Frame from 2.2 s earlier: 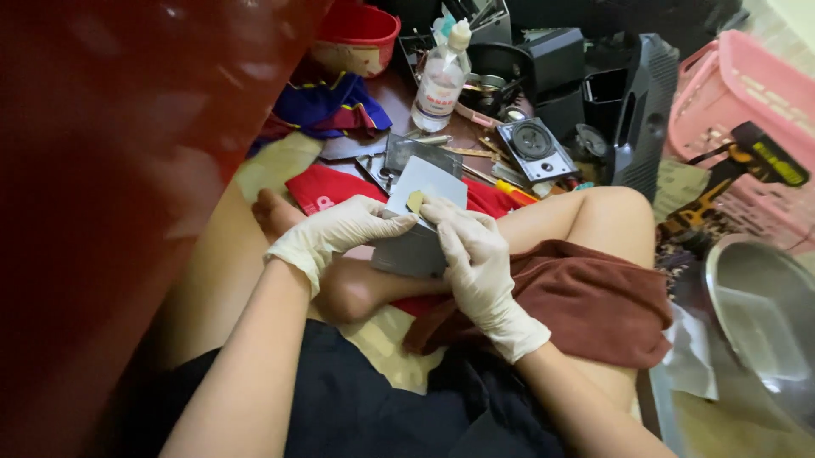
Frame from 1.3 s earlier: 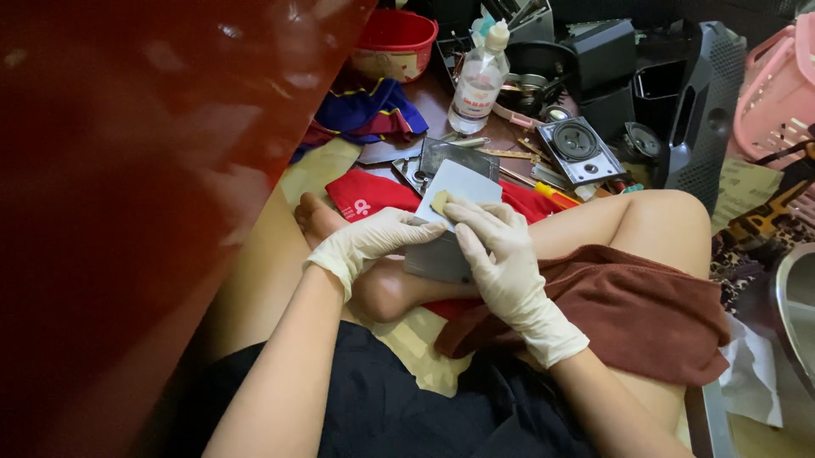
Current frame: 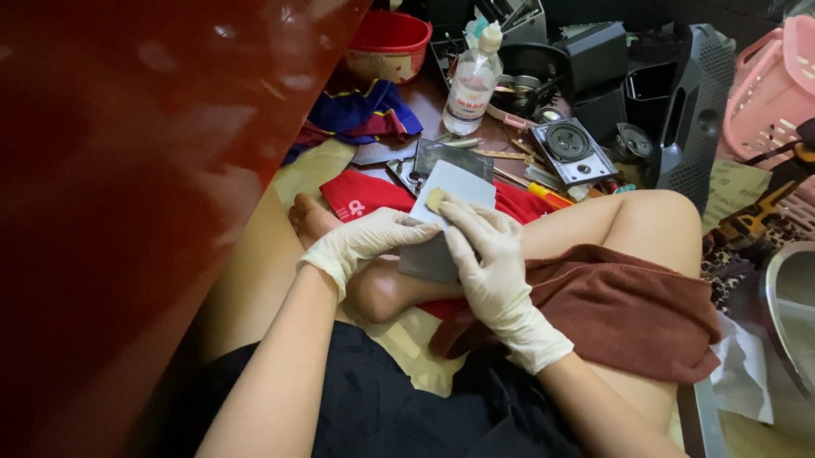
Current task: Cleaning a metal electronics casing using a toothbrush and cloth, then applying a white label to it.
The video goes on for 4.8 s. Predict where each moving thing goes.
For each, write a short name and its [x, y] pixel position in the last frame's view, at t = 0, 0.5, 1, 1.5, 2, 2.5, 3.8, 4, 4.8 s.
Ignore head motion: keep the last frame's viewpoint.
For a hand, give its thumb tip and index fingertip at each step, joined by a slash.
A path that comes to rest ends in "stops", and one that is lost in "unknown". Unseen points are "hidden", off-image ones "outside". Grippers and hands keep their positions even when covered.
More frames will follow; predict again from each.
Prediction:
small yellow-backed sandpaper piece: [436, 200] [450, 209] [448, 215] [455, 203] [469, 204] [454, 162] [470, 176] [473, 176] [475, 183]
left hand: [443, 222]/[442, 231] [444, 223]/[441, 231] [442, 224]/[439, 232] [440, 225]/[438, 232] [441, 226]/[438, 233] [437, 229]/[434, 236] [424, 222]/[422, 230] stops
right hand: [446, 233]/[439, 205] [462, 235]/[451, 212] [466, 242]/[454, 220] [467, 228]/[456, 207] [485, 214]/[471, 203] [451, 189]/[455, 167] [466, 176]/[473, 171] [469, 174]/[475, 175] [473, 178]/[478, 177]

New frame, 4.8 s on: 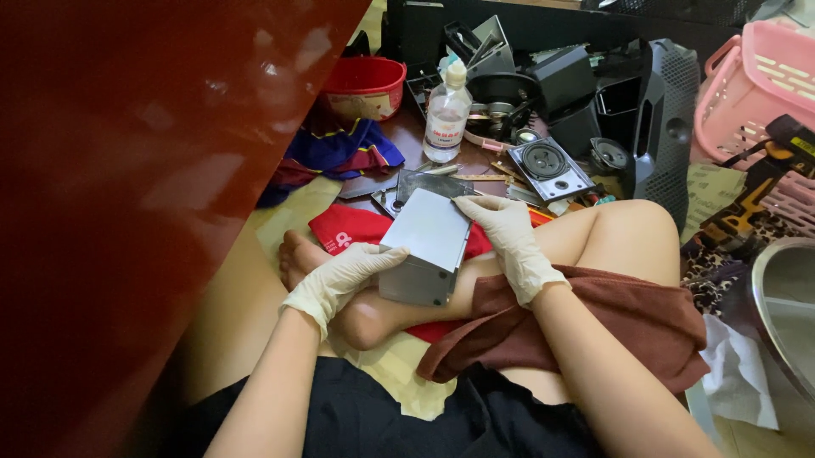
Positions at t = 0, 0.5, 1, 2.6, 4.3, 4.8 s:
silver box-shaped speaker casing: [424, 247] [424, 244] [425, 241] [429, 231] [436, 240] [440, 235]
small yellow-backed sandpaper piece: [456, 204] [453, 199] [453, 197] [449, 185] [449, 175] [439, 169]
left hand: [408, 249]/[408, 254] [402, 248]/[404, 254] [405, 187]/[394, 203] [422, 180]/[409, 200] [430, 194]/[414, 211] [431, 193]/[415, 209]
right hand: [452, 199]/[458, 197] [452, 199]/[460, 195] [449, 197]/[456, 191] [447, 197]/[448, 186] [446, 188]/[451, 171] [446, 173]/[446, 167]

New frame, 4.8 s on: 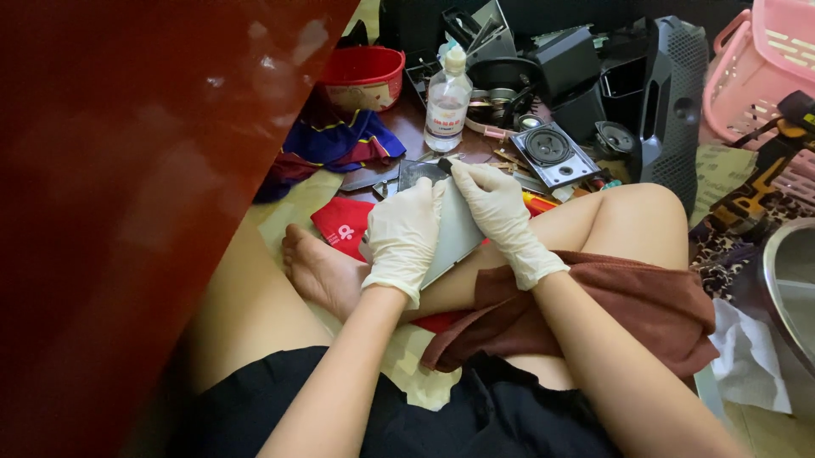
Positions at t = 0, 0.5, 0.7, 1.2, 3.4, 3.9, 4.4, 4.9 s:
silver box-shaped speaker casing: [446, 233] [439, 236] [438, 234] [440, 233] [434, 233] [424, 230] stops
small yellow-backed sandpaper piece: [444, 165] [450, 180] [457, 180] [460, 180] hidden hidden hidden hidden
left hand: [437, 190]/[421, 207] [433, 186]/[417, 204] [433, 185]/[416, 203] [431, 184]/[416, 203] [422, 182]/[405, 205] [405, 177]/[392, 202] stops
right hand: [451, 169]/[451, 164] [452, 191]/[454, 183] [459, 190]/[462, 184] [463, 190]/[466, 186] [471, 164]/[439, 195] [478, 186]/[446, 199] [486, 194]/[463, 200] [483, 165]/[457, 186]

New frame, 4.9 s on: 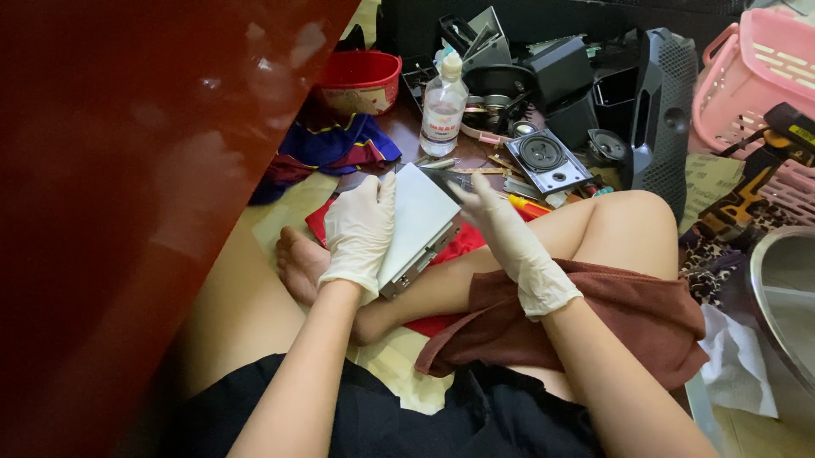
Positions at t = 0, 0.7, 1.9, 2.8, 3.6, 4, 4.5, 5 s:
silver box-shaped speaker casing: [413, 228] [416, 228] [423, 225] [427, 225] [428, 220] [428, 225] stops
left hand: [392, 178]/[381, 204] [395, 176]/[383, 203] [406, 172]/[394, 195] stops
right hand: [473, 167]/[449, 188] [475, 160]/[451, 182] [479, 179]/[454, 203] [485, 179]/[460, 204] [492, 178]/[466, 202] [493, 180]/[464, 203] [494, 189]/[474, 195] [483, 187]/[466, 205]

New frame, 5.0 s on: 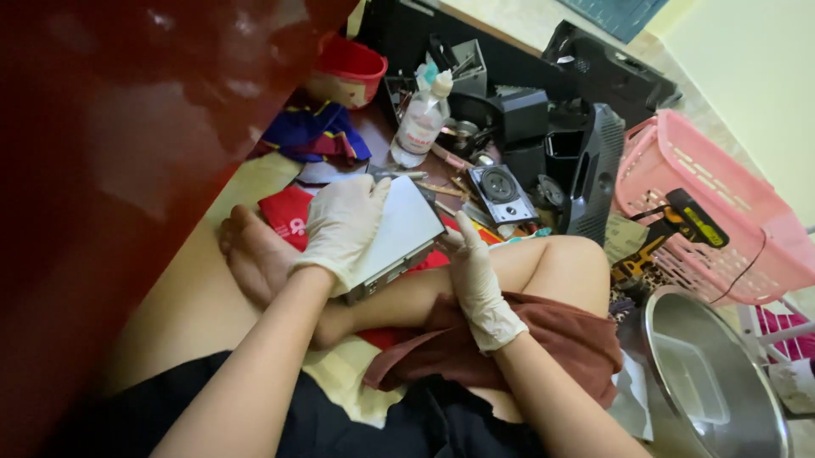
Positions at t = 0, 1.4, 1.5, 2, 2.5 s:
silver box-shaped speaker casing: [397, 235] [378, 234] [378, 230] [372, 232] [372, 234]
small yellow-backed sandpaper piece: hidden [379, 223] [354, 233] [392, 215] [397, 216]
left hand: [391, 180]/[372, 202] [331, 199]/[333, 214] [325, 200]/[326, 211] [327, 200]/[317, 206] [320, 198]/[321, 226]
right hand: [459, 207]/[438, 221] [371, 258]/[379, 219] [351, 273]/[359, 229] [379, 253]/[380, 216] [398, 246]/[399, 206]

